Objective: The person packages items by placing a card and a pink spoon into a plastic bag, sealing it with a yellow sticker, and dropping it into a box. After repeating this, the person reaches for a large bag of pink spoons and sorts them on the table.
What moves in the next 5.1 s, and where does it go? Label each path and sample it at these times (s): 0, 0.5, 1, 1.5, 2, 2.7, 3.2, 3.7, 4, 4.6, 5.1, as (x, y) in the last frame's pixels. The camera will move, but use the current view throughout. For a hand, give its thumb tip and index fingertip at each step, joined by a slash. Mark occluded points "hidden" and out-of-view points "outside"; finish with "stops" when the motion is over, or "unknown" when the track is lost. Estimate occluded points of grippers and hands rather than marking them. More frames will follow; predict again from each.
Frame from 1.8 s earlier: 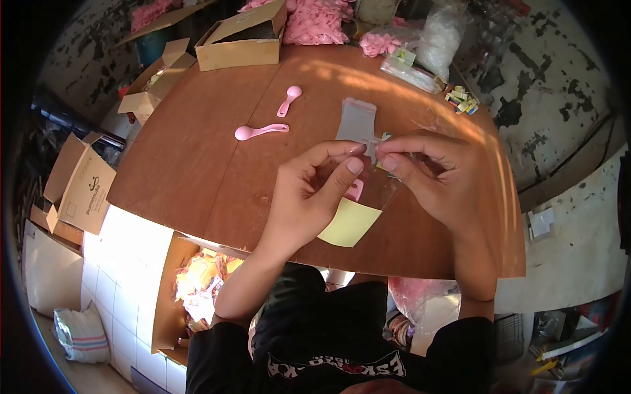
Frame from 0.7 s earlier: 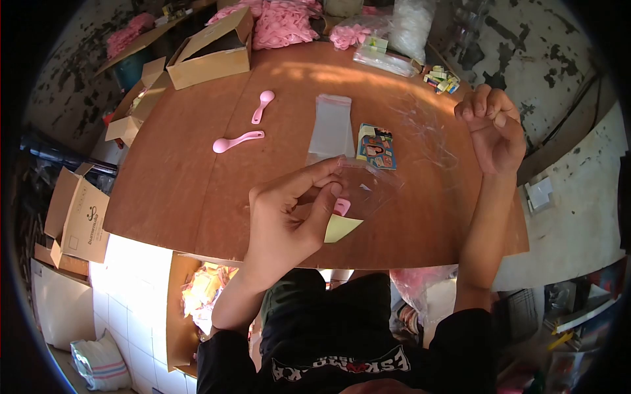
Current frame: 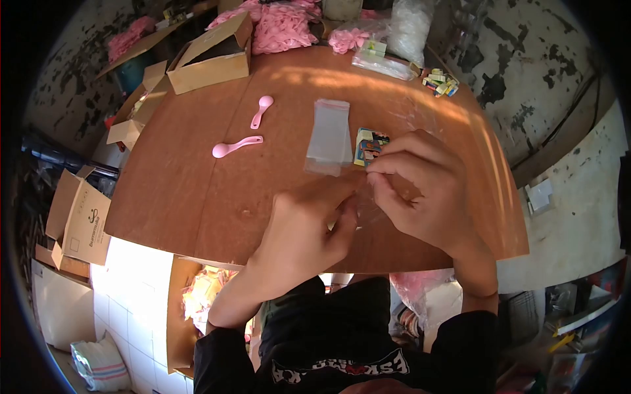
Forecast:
clear packet with yellow card and pink spoon: (362, 205) (344, 193) (357, 186) (351, 202) (341, 204) (338, 216) (332, 220) (272, 303) (221, 304) hidden hidden
left hand: (343, 202)/(359, 177) (323, 180)/(327, 152) (342, 180)/(319, 132) (345, 194)/(340, 163) (325, 184)/(329, 168) (312, 187)/(323, 177) (300, 193)/(314, 188) (260, 305)/(263, 286) (220, 298)/(211, 286) (246, 299)/(240, 295) (244, 295)/(239, 290)
right hand: (380, 177)/(381, 170) (443, 132)/(444, 126) (370, 171)/(368, 151) (365, 167)/(365, 161) (362, 179)/(356, 171) (366, 184)/(359, 176) (366, 193)/(355, 188) (307, 325)/(295, 310) outside outside/(207, 393) outside

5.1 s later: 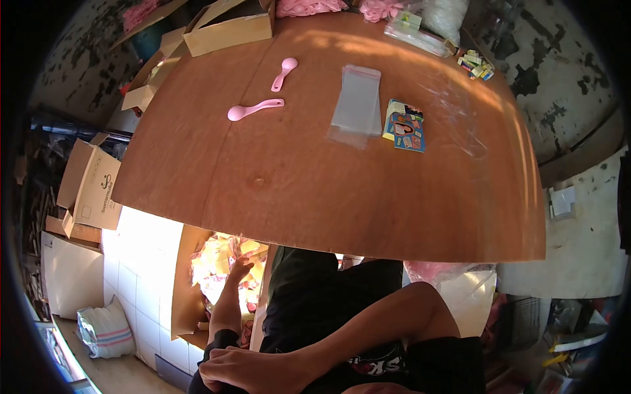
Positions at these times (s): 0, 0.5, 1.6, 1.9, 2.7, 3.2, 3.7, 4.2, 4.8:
pink plastic spoon: (284, 74) (284, 74) (284, 74) (284, 74) (284, 74) (284, 74) (284, 74) (280, 82) (333, 76)
clear plastic bag: hidden (347, 123) (354, 152) (335, 129) (328, 174) (341, 177) (309, 167) (247, 151) (286, 151)
printed card with yellow back: (406, 126) (406, 126) (406, 126) (404, 123) (375, 133) (327, 180) (253, 182) (198, 186) (234, 168)
left hand: (253, 264)/(248, 259) (267, 276)/(275, 273) (337, 147)/(342, 134) (329, 130)/(333, 123) (349, 158)/(352, 150) (358, 164)/(363, 149) (316, 186)/(309, 149) (258, 178)/(251, 155) (292, 180)/(288, 148)
right hand: outside/(218, 388) (358, 132)/(361, 128) (376, 151)/(376, 148) (413, 148)/(412, 133) (422, 121)/(420, 114) (374, 169)/(367, 157) (331, 161)/(315, 152) (282, 78)/(270, 77) (338, 36)/(333, 36)

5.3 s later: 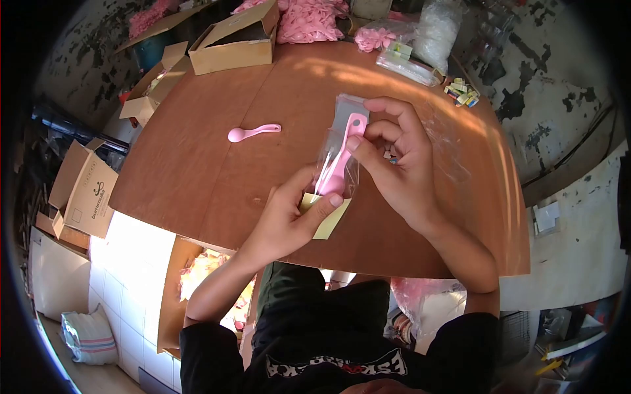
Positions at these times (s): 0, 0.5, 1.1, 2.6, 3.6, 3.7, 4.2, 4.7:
pink plastic spoon: (344, 158) (366, 213) (374, 210) (387, 185) (360, 190) (358, 189) (352, 192) (352, 192)
clear plastic bag: (334, 184) (367, 210) (369, 200) (373, 191) (345, 200) (341, 200) (337, 207) (334, 210)
printed card with yellow back: (323, 215) (358, 243) (362, 224) (365, 208) (339, 217) (337, 216) (333, 218) (331, 220)
left hand: (341, 200)/(337, 172) (367, 229)/(367, 196) (363, 187)/(371, 168) (360, 165)/(371, 152) (336, 184)/(338, 171) (329, 181)/(333, 174) (320, 185)/(331, 177) (324, 201)/(328, 185)
right hand: (354, 138)/(360, 121) (387, 173)/(386, 163) (383, 167)/(382, 160) (419, 159)/(414, 136) (369, 179)/(362, 173) (369, 179)/(362, 173) (371, 188)/(360, 185) (362, 201)/(357, 187)

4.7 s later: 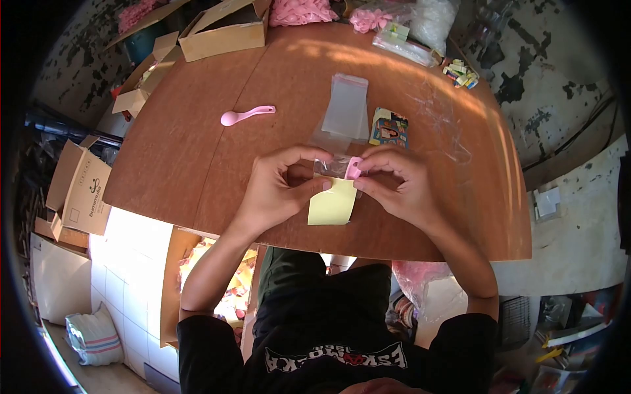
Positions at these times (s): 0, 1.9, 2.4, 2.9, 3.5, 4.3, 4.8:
clear plastic bag: hidden (333, 140) (333, 140) (333, 140) (330, 141) (334, 148) (318, 113)

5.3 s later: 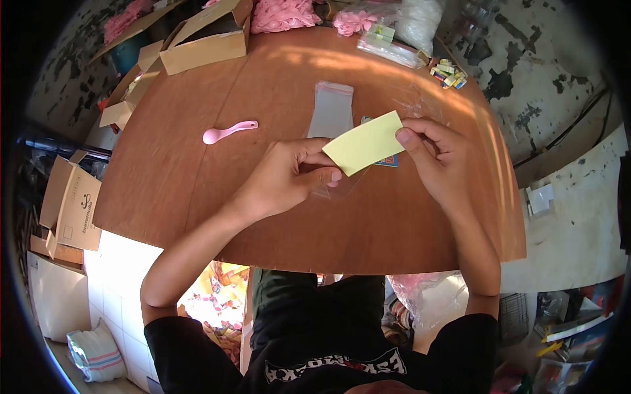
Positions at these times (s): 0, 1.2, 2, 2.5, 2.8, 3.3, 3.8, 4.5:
pink plastic spoon: (229, 131) (229, 131) (229, 131) (229, 131) (253, 141) (358, 238) (375, 208) (356, 175)
clear plastic bag: (335, 177) (357, 171) (314, 201) (270, 207) (265, 205) (316, 205) (362, 202) (370, 166)
printed card with yellow back: (365, 143) (321, 170) (272, 185) (221, 189) (215, 189) (275, 186) (337, 194) (355, 200)
left hand: (336, 175)/(346, 155) (294, 219)/(309, 185) (270, 186)/(280, 162) (204, 178)/(221, 167) (188, 177)/(210, 167) (258, 167)/(277, 167) (314, 176)/(346, 173) (350, 161)/(345, 132)
right hand: (398, 138)/(395, 130) (348, 181)/(340, 170) (315, 240)/(300, 213) (251, 125)/(246, 111) (273, 139)/(272, 133) (384, 275)/(381, 277) (409, 226)/(406, 221) (392, 140)/(381, 108)

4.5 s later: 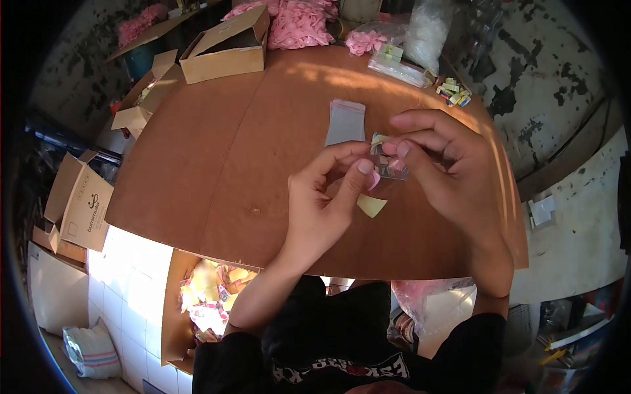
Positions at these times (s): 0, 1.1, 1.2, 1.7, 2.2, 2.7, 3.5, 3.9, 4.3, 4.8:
pink plastic spoon: (373, 180) (367, 224) (361, 218) (354, 208) (349, 201) (361, 201) (347, 205) (348, 211) (348, 213) (339, 212)
clear plastic bag: (380, 179) (378, 214) (368, 210) (372, 190) (355, 206) (362, 207) (350, 215) (351, 232) (350, 232) (337, 230)
printed card with yellow back: (370, 205) (367, 258) (363, 245) (367, 216) (357, 230) (362, 223) (350, 232) (350, 249) (348, 247) (336, 245)
left hand: (368, 168)/(364, 144) (361, 196)/(367, 175) (354, 189)/(351, 161) (366, 177)/(357, 163) (353, 208)/(349, 178) (354, 221)/(353, 194) (332, 189)/(338, 178) (324, 197)/(335, 187) (320, 204)/(334, 199) (325, 219)/(325, 188)
right hand: (404, 150)/(395, 123) (504, 156)/(500, 153) (514, 131)/(509, 128) (386, 202)/(384, 175) (364, 195)/(357, 185) (373, 183)/(364, 178) (373, 194)/(367, 182) (381, 200)/(372, 191) (383, 206)/(372, 203) (362, 227)/(362, 206)

